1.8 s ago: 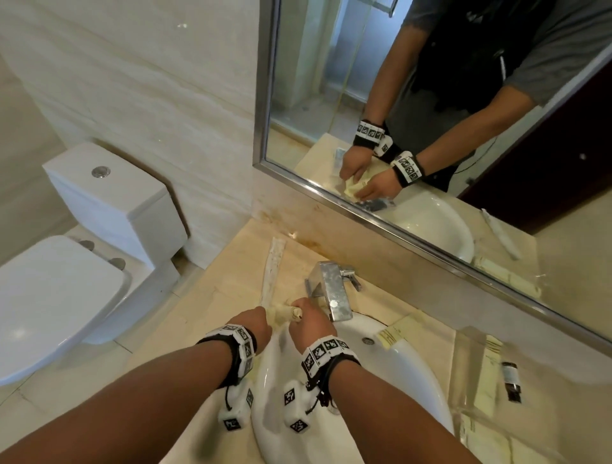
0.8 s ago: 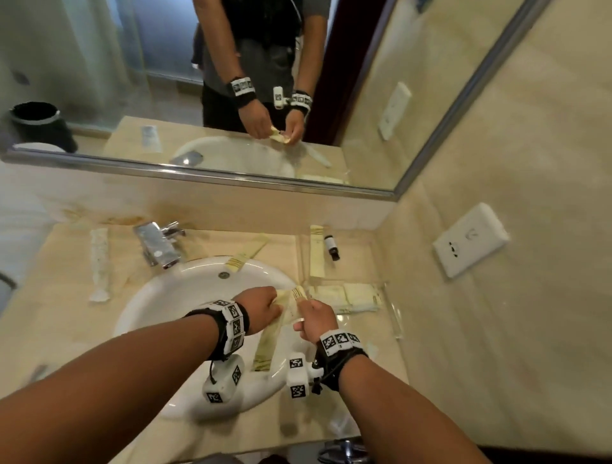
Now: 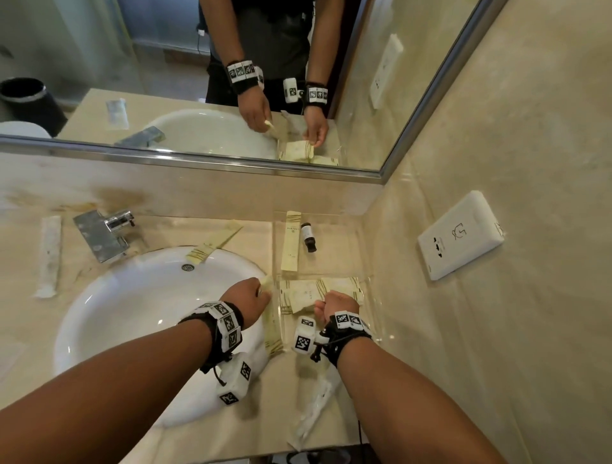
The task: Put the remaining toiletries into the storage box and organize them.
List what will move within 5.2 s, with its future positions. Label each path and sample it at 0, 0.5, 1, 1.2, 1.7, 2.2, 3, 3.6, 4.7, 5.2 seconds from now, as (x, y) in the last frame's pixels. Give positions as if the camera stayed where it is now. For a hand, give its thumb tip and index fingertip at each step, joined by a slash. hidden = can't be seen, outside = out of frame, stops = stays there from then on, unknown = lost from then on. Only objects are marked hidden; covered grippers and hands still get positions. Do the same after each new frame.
long yellow packet: (271, 318) (279, 304) (302, 308) (308, 309) (319, 323) (316, 323) (321, 320) (319, 319) (305, 310) (305, 310)
long yellow packet: (292, 242) (292, 242) (292, 242) (292, 242) (292, 242) (292, 242) (292, 242) (292, 242) (292, 242) (295, 230)
left hand: (267, 289)/(257, 300) (270, 290)/(259, 299) (279, 303)/(282, 302) (283, 298)/(285, 297) (285, 329)/(291, 318) (296, 362)/(303, 337) (293, 360)/(294, 339) (294, 356)/(293, 337) (296, 252)/(282, 243) (298, 250)/(284, 238)
right hand: (330, 297)/(322, 298) (315, 301)/(316, 295) (331, 298)/(328, 290) (324, 308)/(325, 304) (348, 321)/(335, 314) (345, 315)/(340, 312) (347, 332)/(342, 341) (343, 332)/(345, 334) (314, 238)/(319, 234) (307, 230)/(314, 237)

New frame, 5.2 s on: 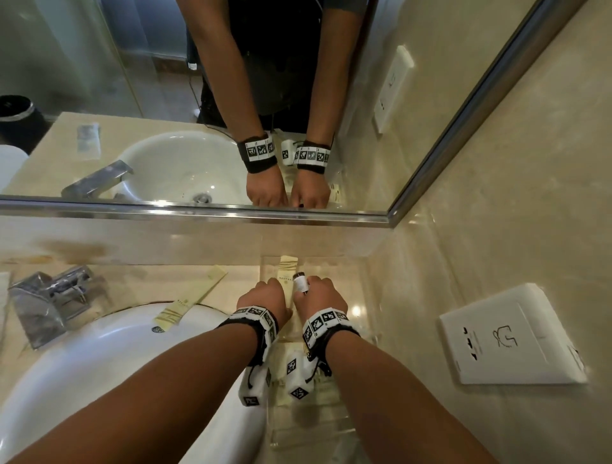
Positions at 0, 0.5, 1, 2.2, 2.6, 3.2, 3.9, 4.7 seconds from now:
long yellow packet: (286, 280) (301, 292) (312, 381) (294, 402) (338, 385) stops
small dark bottle with white label: (301, 284) (316, 294) (328, 320) (294, 395) (282, 395) (283, 389) (297, 386) (297, 386)
left hand: (289, 308)/(273, 292) (291, 311)/(283, 314) (296, 400)/(300, 391) (275, 448)/(282, 440) outside/(280, 435) outside/(283, 435) (290, 438)/(298, 415) (129, 405)/(144, 377)
right hand: (300, 282)/(309, 287) (319, 302)/(322, 289) (331, 330)/(330, 315) (304, 406)/(300, 388) (307, 433)/(298, 417) (302, 413)/(291, 396) (355, 451)/(343, 427) (220, 385)/(213, 363)

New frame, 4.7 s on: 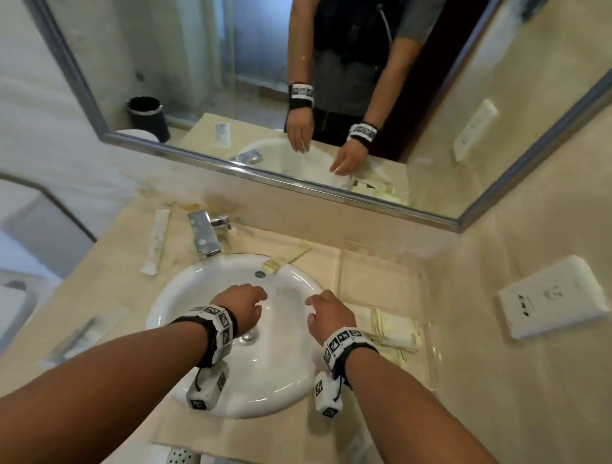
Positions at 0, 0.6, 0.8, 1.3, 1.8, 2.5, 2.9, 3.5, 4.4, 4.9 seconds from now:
long yellow packet: (286, 257) (286, 257) (286, 257) (271, 256) (176, 294) (130, 321) (132, 316) (261, 331) (367, 364) (361, 362)
razor in translucent packet: (84, 335) (84, 335) (84, 335) (84, 335) hidden hidden (108, 313) (235, 298) (361, 323) (360, 321)
left hand: (260, 302)/(266, 291) (211, 297)/(213, 280) (202, 298)/(205, 282) (168, 304)/(171, 289) (113, 320)/(121, 302) (67, 351)/(73, 336) (95, 324)/(94, 324) (232, 305)/(224, 294) (347, 333)/(341, 327) (351, 330)/(341, 327)
right hand: (313, 313)/(307, 299) (278, 285)/(268, 254) (272, 283)/(267, 254) (253, 276)/(251, 272) (199, 318)/(181, 306) (155, 326)/(151, 321) (165, 323)/(161, 323) (287, 337)/(279, 333) (392, 372)/(374, 355) (384, 366)/(366, 353)

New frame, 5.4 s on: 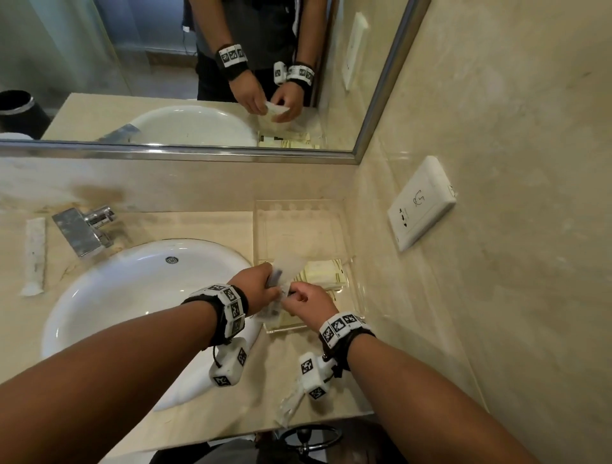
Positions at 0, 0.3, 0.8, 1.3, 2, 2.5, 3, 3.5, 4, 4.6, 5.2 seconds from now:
razor in translucent packet: (279, 280) (301, 274) (348, 279) (350, 281) (346, 276) (346, 273) (344, 273) (345, 276) (343, 283) stops
toothbrush in long white wrapper: (292, 398) (292, 398) (292, 398) (292, 398) (292, 398) (292, 398) (292, 398) (292, 398) (292, 398) (299, 384) (284, 350)
left hand: (279, 287)/(266, 283) (303, 286)/(290, 283) (323, 298)/(327, 274) (336, 289)/(344, 268) (332, 286)/(332, 276) (322, 288)/(330, 276) (320, 289)/(329, 276) (323, 287)/(332, 268) (320, 288)/(325, 271) (287, 300)/(294, 289) (275, 294)/(282, 283)
right hand: (282, 301)/(282, 297) (293, 302)/(295, 298) (354, 298)/(353, 300) (349, 300)/(357, 289) (345, 297)/(349, 287) (346, 296)/(346, 285) (346, 295)/(350, 285) (337, 304)/(337, 296) (336, 316)/(335, 306) (326, 371)/(310, 352) (301, 348)/(301, 343)

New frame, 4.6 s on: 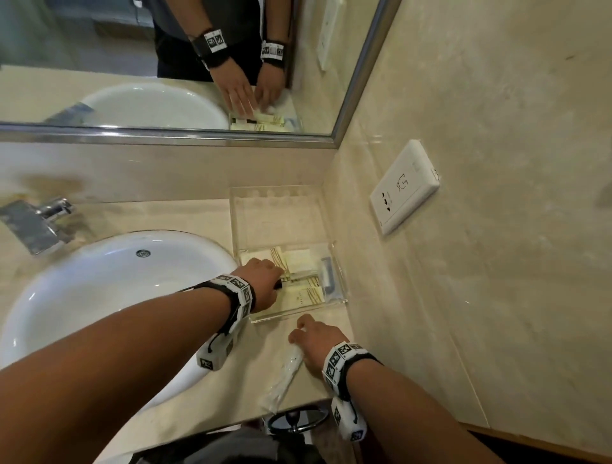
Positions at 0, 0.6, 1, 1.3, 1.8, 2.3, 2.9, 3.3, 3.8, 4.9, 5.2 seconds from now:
toothbrush in long white wrapper: (288, 370) (271, 338) (284, 293) (285, 295) (285, 302) (286, 308) (287, 305) (270, 308) stops
left hand: (271, 289)/(277, 277) (258, 284)/(265, 272) (268, 296)/(260, 296) (258, 299)/(251, 303) (264, 304)/(266, 295) (262, 309)/(258, 307) (260, 329)/(262, 311) (239, 297)/(245, 281) (113, 281)/(117, 259) outside outside
right hand: (312, 356)/(295, 338) (287, 335)/(287, 331) (302, 291)/(300, 292) (306, 291)/(304, 292) (303, 294)/(300, 293) (304, 309)/(299, 292) (303, 308)/(300, 290) (285, 293)/(280, 277) (148, 275)/(142, 261) outside outside

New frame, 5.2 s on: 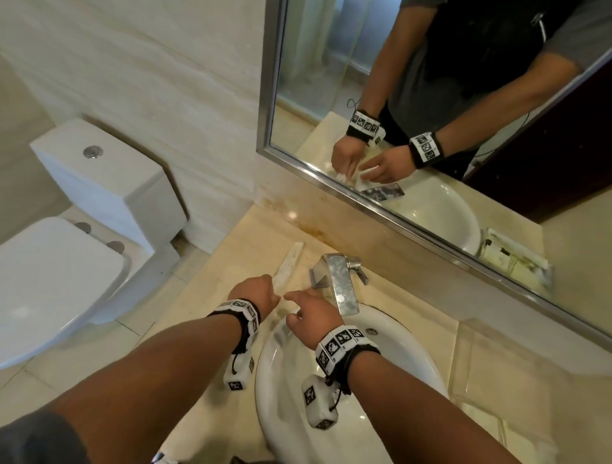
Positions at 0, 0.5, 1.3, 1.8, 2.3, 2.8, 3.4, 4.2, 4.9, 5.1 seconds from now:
toothbrush in long white wrapper: (286, 269) (286, 283) (379, 380) (463, 426) outside outside outside outside outside outside
left hand: (277, 296)/(266, 292) (268, 321)/(263, 322) (370, 415)/(356, 416) outside outside outside/(488, 463) (470, 463)/(456, 462) outside/(468, 458) outside/(480, 460) outside/(504, 435)
right hand: (290, 313)/(284, 294) (285, 319)/(288, 297) (408, 376)/(403, 378) (473, 430)/(470, 434) (521, 462)/(513, 463) outside outside outside outside outside

